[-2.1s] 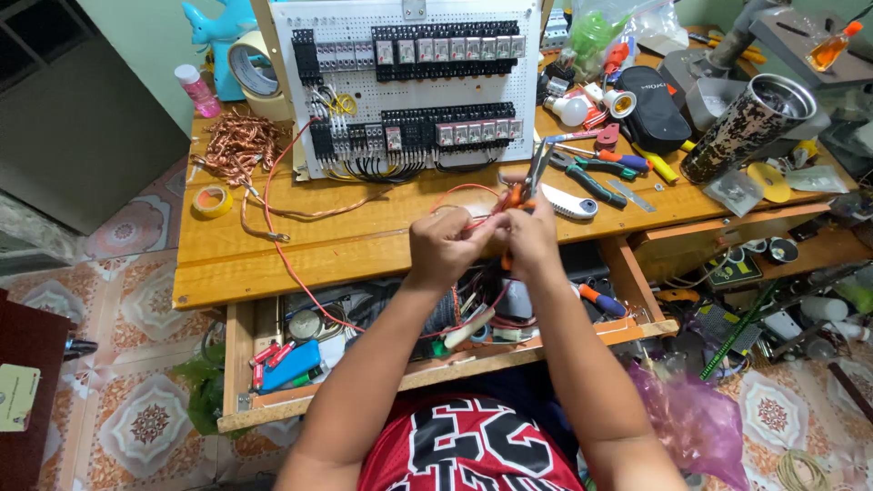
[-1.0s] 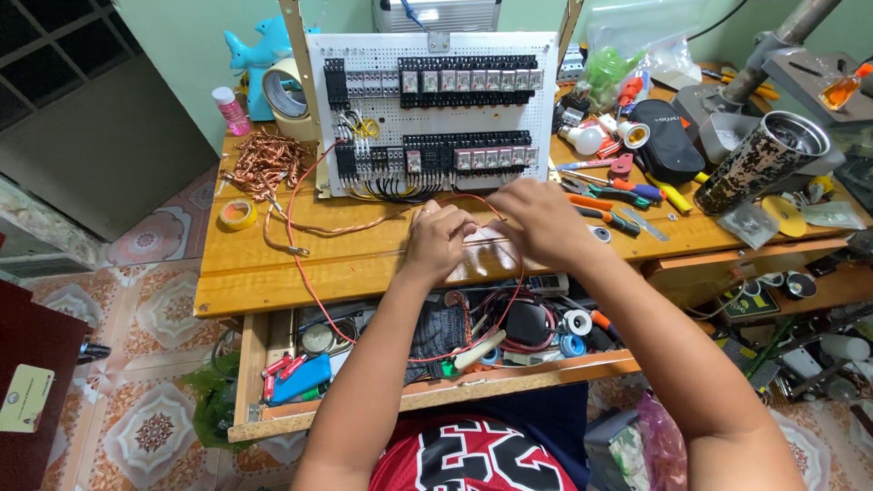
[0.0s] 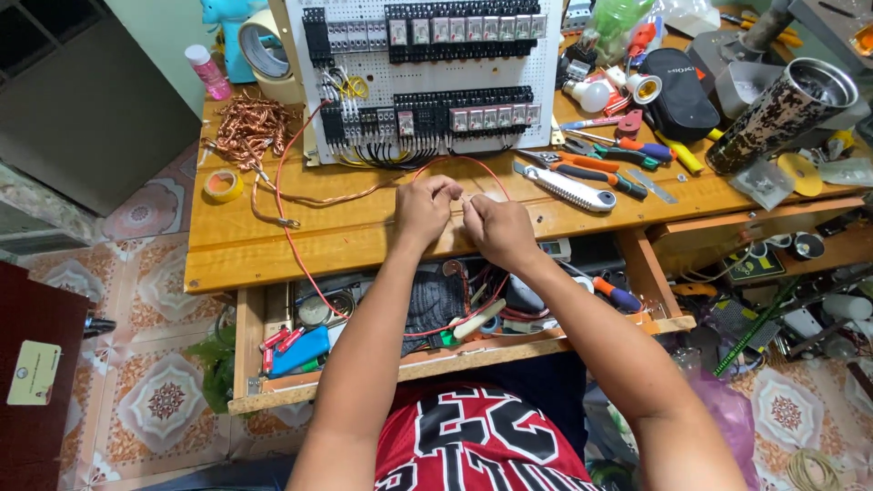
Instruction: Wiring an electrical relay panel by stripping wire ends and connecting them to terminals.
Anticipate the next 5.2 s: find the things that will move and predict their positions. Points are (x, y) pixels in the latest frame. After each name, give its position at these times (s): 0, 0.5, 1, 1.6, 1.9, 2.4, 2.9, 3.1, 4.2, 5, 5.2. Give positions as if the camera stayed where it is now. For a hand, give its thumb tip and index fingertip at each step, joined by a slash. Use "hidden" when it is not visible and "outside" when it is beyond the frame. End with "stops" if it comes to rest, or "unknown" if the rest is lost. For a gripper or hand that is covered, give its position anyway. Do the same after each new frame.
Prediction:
long red wire: (337, 314) (334, 310) (336, 313) (331, 317) (352, 304) (389, 269) (357, 301) (346, 299) (334, 287) (350, 287) (348, 289)
left hand: (457, 184)/(461, 192) (455, 190)/(459, 201) (453, 182)/(459, 190) (434, 169)/(440, 171) (391, 170)/(395, 170) (342, 191)/(348, 191) (434, 166)/(440, 168) (446, 158)/(449, 160) (459, 145)/(460, 147) (484, 151)/(487, 164) (494, 172)/(494, 186)
right hand: (464, 208)/(477, 220) (464, 199)/(473, 223) (464, 203)/(474, 226) (474, 244)/(465, 240) (280, 212)/(271, 197) (181, 179)/(173, 188) (232, 166)/(227, 165) (159, 159)/(147, 151) (477, 140)/(476, 134) (542, 131)/(543, 136) (557, 121)/(557, 128)

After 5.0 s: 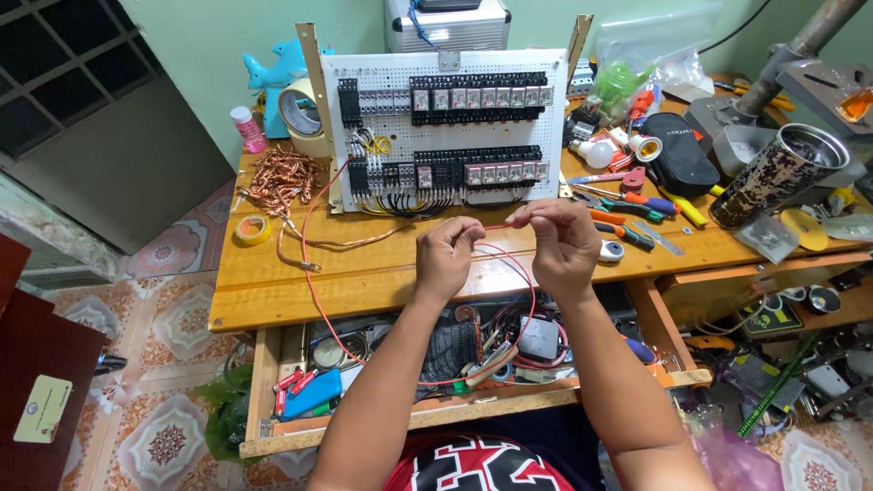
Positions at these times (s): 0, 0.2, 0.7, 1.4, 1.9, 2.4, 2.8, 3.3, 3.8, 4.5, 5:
orange-handled pliers: (607, 221) (607, 221) (607, 221) (607, 221) (579, 211) (572, 208) (494, 220) (487, 246) (488, 246) (504, 246) (495, 248)
left hand: (483, 223)/(486, 234) (494, 241)/(493, 254) (492, 240)/(492, 253) (481, 230)/(490, 225) (473, 221)/(483, 219) (454, 211)/(463, 207) (444, 212)/(448, 208) (474, 223)/(473, 226) (481, 230)/(476, 232) (491, 235)/(499, 236) (506, 248)/(474, 255)
right hand: (535, 210)/(537, 215) (550, 200)/(551, 206) (562, 189)/(560, 195) (569, 231)/(572, 204) (576, 228)/(579, 202) (540, 217)/(535, 217) (477, 246)/(468, 206) (477, 268)/(464, 227) (483, 272)/(475, 248) (504, 260)/(493, 218) (484, 277)/(467, 235)

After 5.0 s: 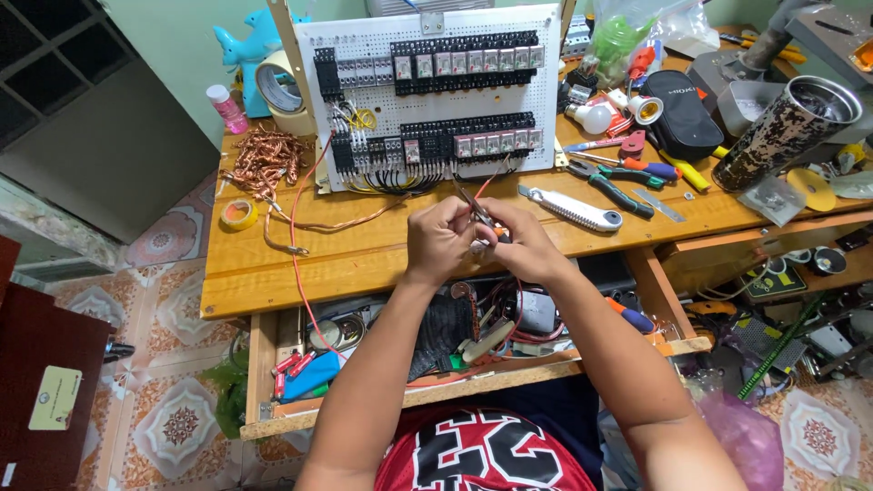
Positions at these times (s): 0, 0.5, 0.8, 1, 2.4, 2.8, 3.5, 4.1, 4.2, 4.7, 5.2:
orange-handled pliers: (487, 222) (484, 216) (492, 208) (491, 208) (516, 208) (495, 241) (494, 252) (566, 172) (609, 144) (591, 160) (604, 183)
left hand: (497, 223)/(464, 231) (487, 215)/(453, 231) (490, 211)/(452, 231) (489, 213)/(450, 230) (495, 210)/(461, 229) (456, 209)/(462, 193) (460, 233)/(461, 224) (417, 186)/(418, 185) (419, 185)/(418, 184) (429, 189)/(427, 192) (439, 190)/(433, 193)
right hand: (475, 253)/(456, 210) (472, 249)/(460, 199) (476, 243)/(471, 192) (482, 237)/(473, 189) (510, 225)/(498, 169) (487, 266)/(464, 246) (487, 279)/(464, 267) (552, 181)/(536, 157) (583, 148)/(577, 134) (580, 180)/(600, 162) (505, 178)/(516, 158)

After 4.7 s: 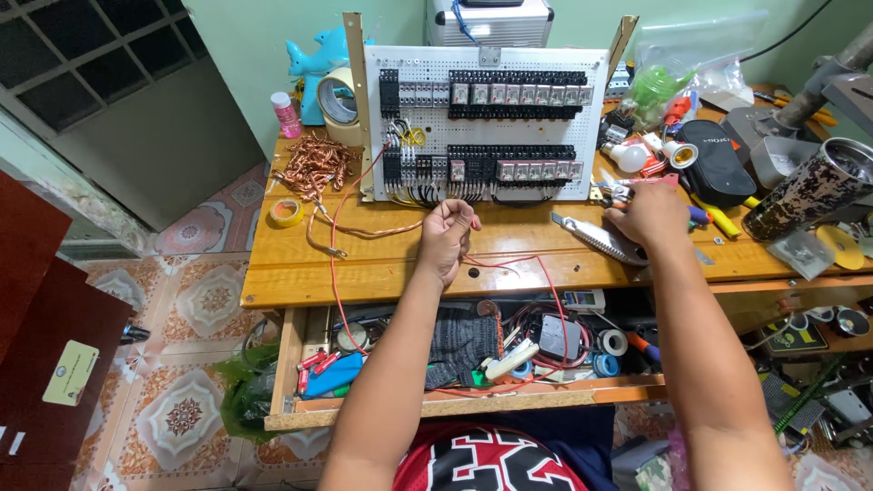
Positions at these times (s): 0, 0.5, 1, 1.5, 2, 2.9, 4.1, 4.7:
orange-handled pliers: (622, 195) (630, 215) stops
left hand: (469, 205)/(466, 208) (478, 207)/(471, 209) (466, 199)/(464, 205) (476, 207)/(471, 207) (489, 215)/(485, 217) (509, 229)/(506, 228) (542, 275)/(555, 268) (544, 280)/(553, 275)
right hand: (611, 212)/(632, 197) (544, 202)/(556, 184) (469, 218)/(469, 209) (241, 223)/(233, 213) (242, 226)/(243, 225) (495, 210)/(505, 208) (587, 261)/(595, 258) (582, 283)/(585, 280)

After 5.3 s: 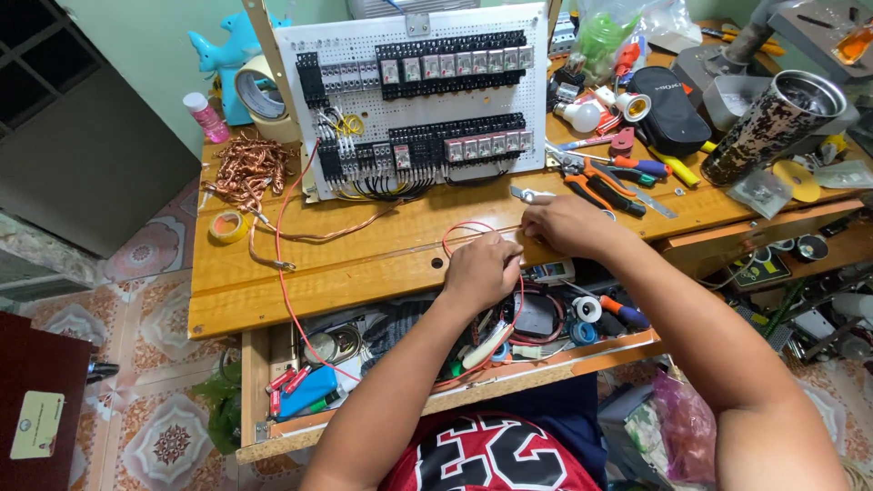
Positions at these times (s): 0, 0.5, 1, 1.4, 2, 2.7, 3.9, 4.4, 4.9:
long red wire: (325, 361) (327, 360) (341, 352) (327, 361) (308, 381) (301, 382) stops
left hand: (517, 262)/(518, 254) (520, 260)/(523, 249) (544, 233)/(539, 227) (544, 230)/(534, 223) (536, 221)/(529, 219) (524, 238)/(524, 235) (526, 243)/(514, 241) stops
right hand: (524, 228)/(530, 227) (553, 242)/(558, 237) (544, 249)/(550, 247) (540, 254)/(546, 247) (539, 246)/(544, 241) (530, 243)/(539, 235) (544, 245)/(555, 246) (557, 251)/(558, 251) (549, 246)/(557, 242)

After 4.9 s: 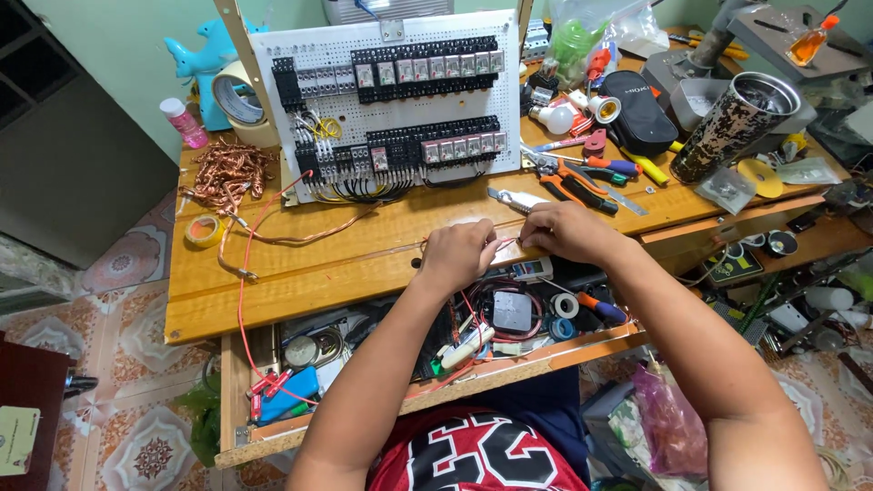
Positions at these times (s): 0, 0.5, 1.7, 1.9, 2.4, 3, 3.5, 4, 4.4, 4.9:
long red wire: (280, 390) (281, 390) (279, 390) (276, 391) (408, 272) (322, 287) (185, 307) (243, 302) (269, 299) (271, 295)
left hand: (496, 245)/(485, 242) (492, 244)/(484, 240) (486, 241)/(477, 237) (472, 243)/(463, 240) (434, 272)/(438, 275) (307, 295)/(304, 298) (94, 342)/(35, 348) (112, 331)/(97, 325) (154, 324)/(149, 324) (155, 326)/(165, 321)

